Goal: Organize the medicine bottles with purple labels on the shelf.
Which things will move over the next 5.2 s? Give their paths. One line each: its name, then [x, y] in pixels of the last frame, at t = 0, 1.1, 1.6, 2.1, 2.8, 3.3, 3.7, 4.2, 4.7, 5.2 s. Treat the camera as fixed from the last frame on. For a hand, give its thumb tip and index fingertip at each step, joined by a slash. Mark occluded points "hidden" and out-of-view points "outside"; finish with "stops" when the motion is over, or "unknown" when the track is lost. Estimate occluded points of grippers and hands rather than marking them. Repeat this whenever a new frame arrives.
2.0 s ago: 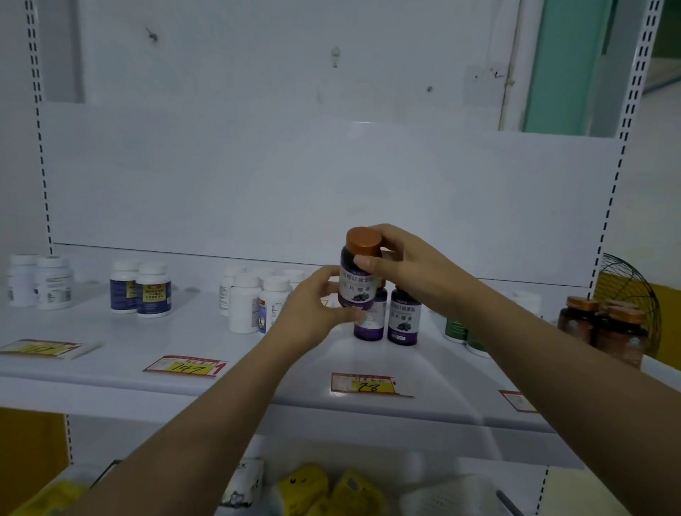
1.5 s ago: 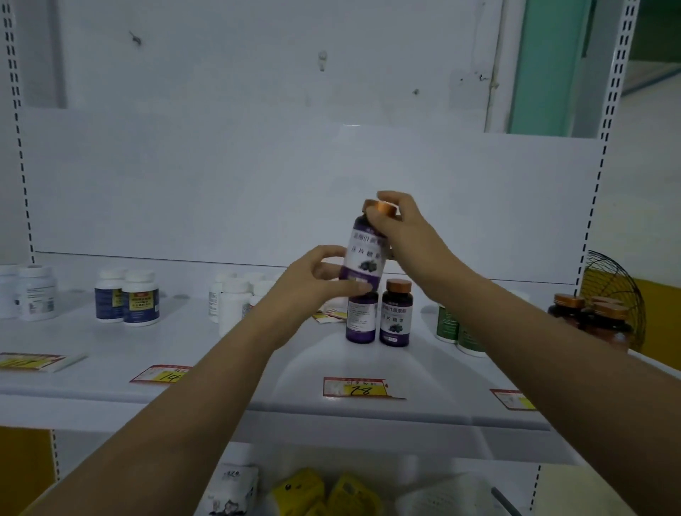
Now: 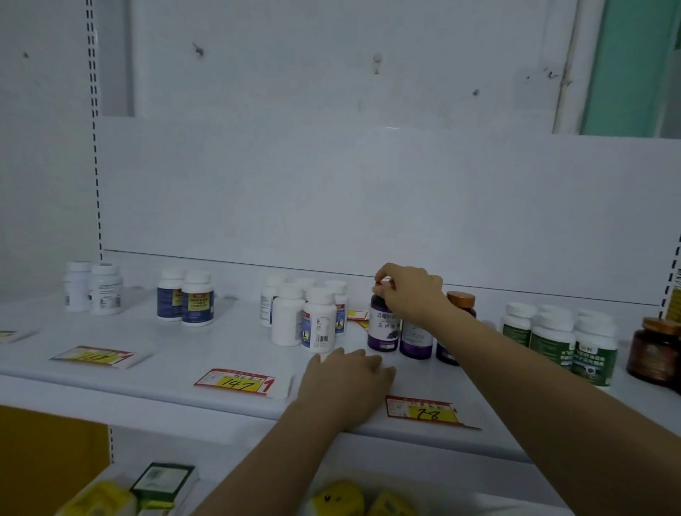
purple-label bottle with orange cap: [384, 319] [414, 319] stops
purple-label bottle with orange cap: [417, 336] [426, 311] [468, 298] [492, 295] [488, 293] [493, 295] [467, 306] [484, 308] [475, 303] [502, 290]
left hand: [390, 363]/[378, 362] [389, 370]/[379, 363] [469, 350]/[445, 311] [491, 337]/[451, 308] [487, 339]/[444, 305] [482, 339]/[438, 303] [463, 341]/[423, 305] [480, 350]/[448, 309] [462, 331]/[418, 296] [421, 285]/[427, 255]
right hand: [378, 279]/[376, 275] [418, 272]/[403, 270] [455, 256]/[431, 229] [452, 248]/[464, 254] [457, 247]/[444, 251] [452, 245]/[447, 236] [425, 247]/[428, 240] [441, 248]/[433, 229] [423, 253]/[424, 252] [421, 307]/[432, 248]

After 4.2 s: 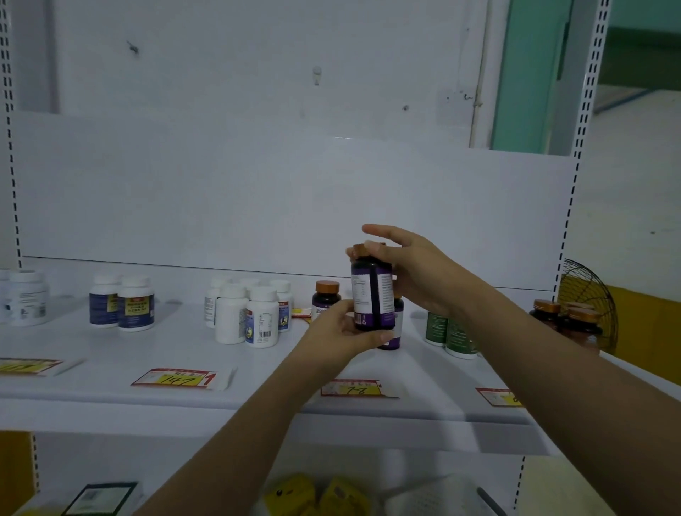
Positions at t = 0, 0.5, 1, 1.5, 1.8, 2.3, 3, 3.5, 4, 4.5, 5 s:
purple-label bottle with orange cap: [372, 287] [362, 284] [368, 271] [396, 261] [403, 283] [362, 266] [349, 315] [358, 292] stops
purple-label bottle with orange cap: [394, 325] [394, 325] [394, 325] [394, 325] [394, 325] [394, 325] [394, 325] [394, 325] [393, 316] [372, 277] [372, 288]
left hand: [395, 330]/[374, 298] [385, 316]/[348, 289] [350, 279]/[355, 251] [403, 249]/[392, 265] [404, 264]/[395, 286] [373, 305]/[337, 285] [327, 357]/[325, 335] [315, 374]/[322, 354] [322, 363]/[321, 342] [390, 310]/[373, 285] [391, 322]/[364, 295]
right hand: [364, 245]/[359, 229] [348, 249]/[351, 249] [345, 296]/[353, 245] [371, 217]/[378, 234] [388, 252]/[396, 269] [353, 239]/[359, 221] [349, 301]/[343, 277] [354, 285]/[354, 259] [383, 293]/[382, 282] [361, 247]/[365, 238] [360, 249]/[363, 235]

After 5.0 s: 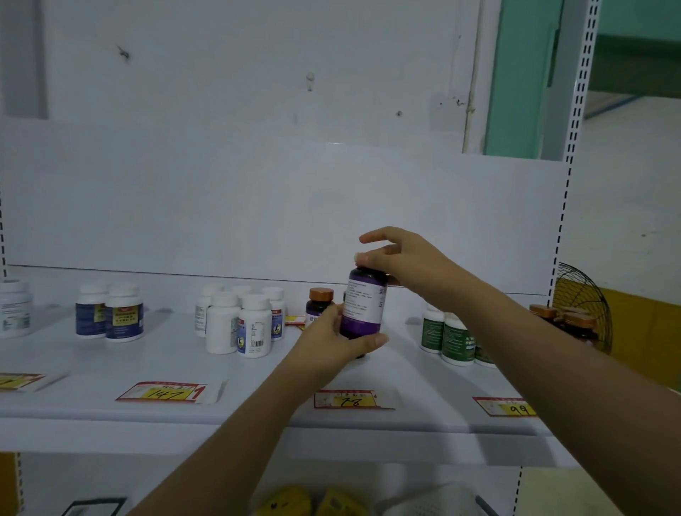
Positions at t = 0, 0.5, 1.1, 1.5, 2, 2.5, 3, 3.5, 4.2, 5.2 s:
purple-label bottle with orange cap: [365, 298] [372, 290] [373, 296] [380, 291] [382, 288] [353, 286] [387, 248] [405, 278] [389, 311] [383, 324]
left hand: [386, 331]/[358, 303] [392, 319]/[353, 294] [396, 327]/[370, 299] [404, 324]/[373, 297] [406, 326]/[375, 301] [364, 317]/[340, 286] [405, 286]/[384, 284] [426, 306]/[395, 308] [314, 357]/[309, 343] [319, 357]/[315, 351]
right hand: [353, 257]/[356, 242] [368, 256]/[368, 247] [368, 260]/[361, 235] [362, 267]/[379, 225] [375, 252]/[384, 238] [343, 304]/[344, 261] [375, 209]/[383, 207] [392, 247]/[394, 253] [378, 289]/[381, 272] [387, 300]/[387, 280]

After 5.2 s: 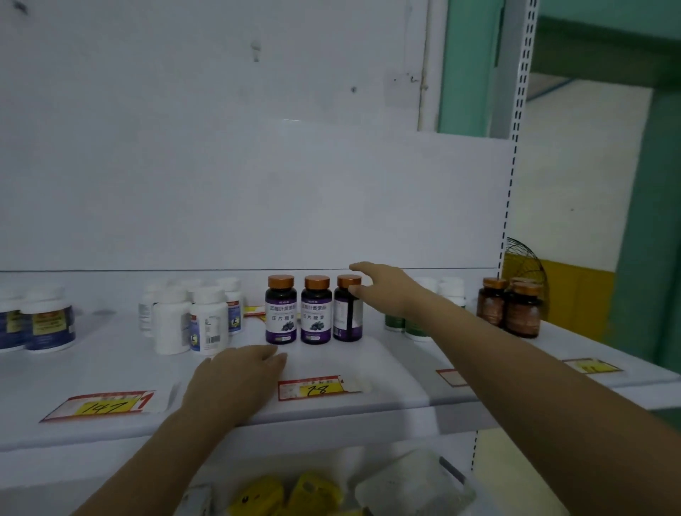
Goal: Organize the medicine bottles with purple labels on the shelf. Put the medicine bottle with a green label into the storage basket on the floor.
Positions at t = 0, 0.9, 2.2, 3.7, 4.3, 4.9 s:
white bottle with green label: [418, 328] [418, 328] [430, 298] [440, 291] [306, 323] hidden
left hand: [283, 347]/[279, 341] [431, 336]/[406, 335] [466, 327]/[443, 304] [477, 314]/[438, 286] [334, 364]/[263, 326] unknown
right hand: [351, 283]/[350, 262] [458, 289]/[442, 274] [449, 263]/[430, 250] [452, 262]/[439, 245] [298, 307]/[285, 279] unknown

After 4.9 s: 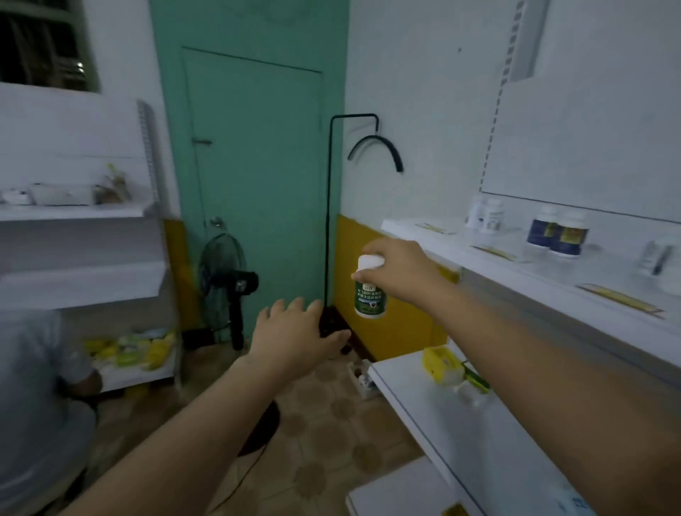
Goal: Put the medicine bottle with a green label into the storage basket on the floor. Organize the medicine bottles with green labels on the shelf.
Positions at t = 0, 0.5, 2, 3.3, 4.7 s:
white bottle with green label: [370, 287] [304, 264] [363, 305] hidden hidden
left hand: [349, 328]/[319, 297] [298, 285]/[284, 269] [355, 307]/[355, 306] [347, 339]/[347, 333] [430, 186]/[460, 186]
right hand: [353, 271]/[360, 248] [292, 257]/[298, 247] [362, 302]/[365, 300] [355, 336]/[359, 334] [460, 191]/[490, 196]

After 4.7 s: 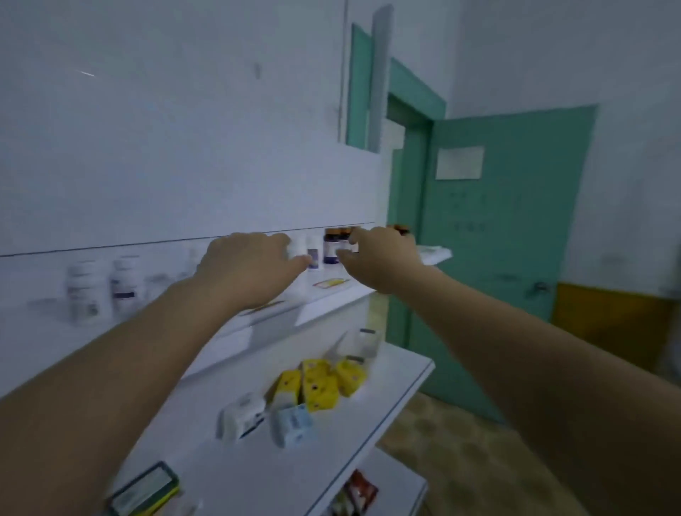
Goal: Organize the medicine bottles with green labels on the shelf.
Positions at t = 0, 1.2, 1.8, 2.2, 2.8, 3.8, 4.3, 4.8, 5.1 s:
white bottle with green label: hidden [390, 239] [390, 239] [390, 239] [392, 236] [396, 223] [401, 218] stops
left hand: [309, 253]/[291, 244] [416, 230]/[402, 230] [412, 247]/[386, 250] [399, 251]/[385, 256] [406, 242]/[390, 235] [410, 230]/[396, 225] [415, 225]/[400, 220] [417, 227]/[404, 220] [418, 227]/[406, 221]
right hand: [340, 247]/[351, 244] [422, 235]/[424, 237] [395, 223]/[389, 221] [385, 227]/[382, 223] [399, 221]/[388, 219] [403, 209]/[395, 208] [405, 205]/[401, 200] stops

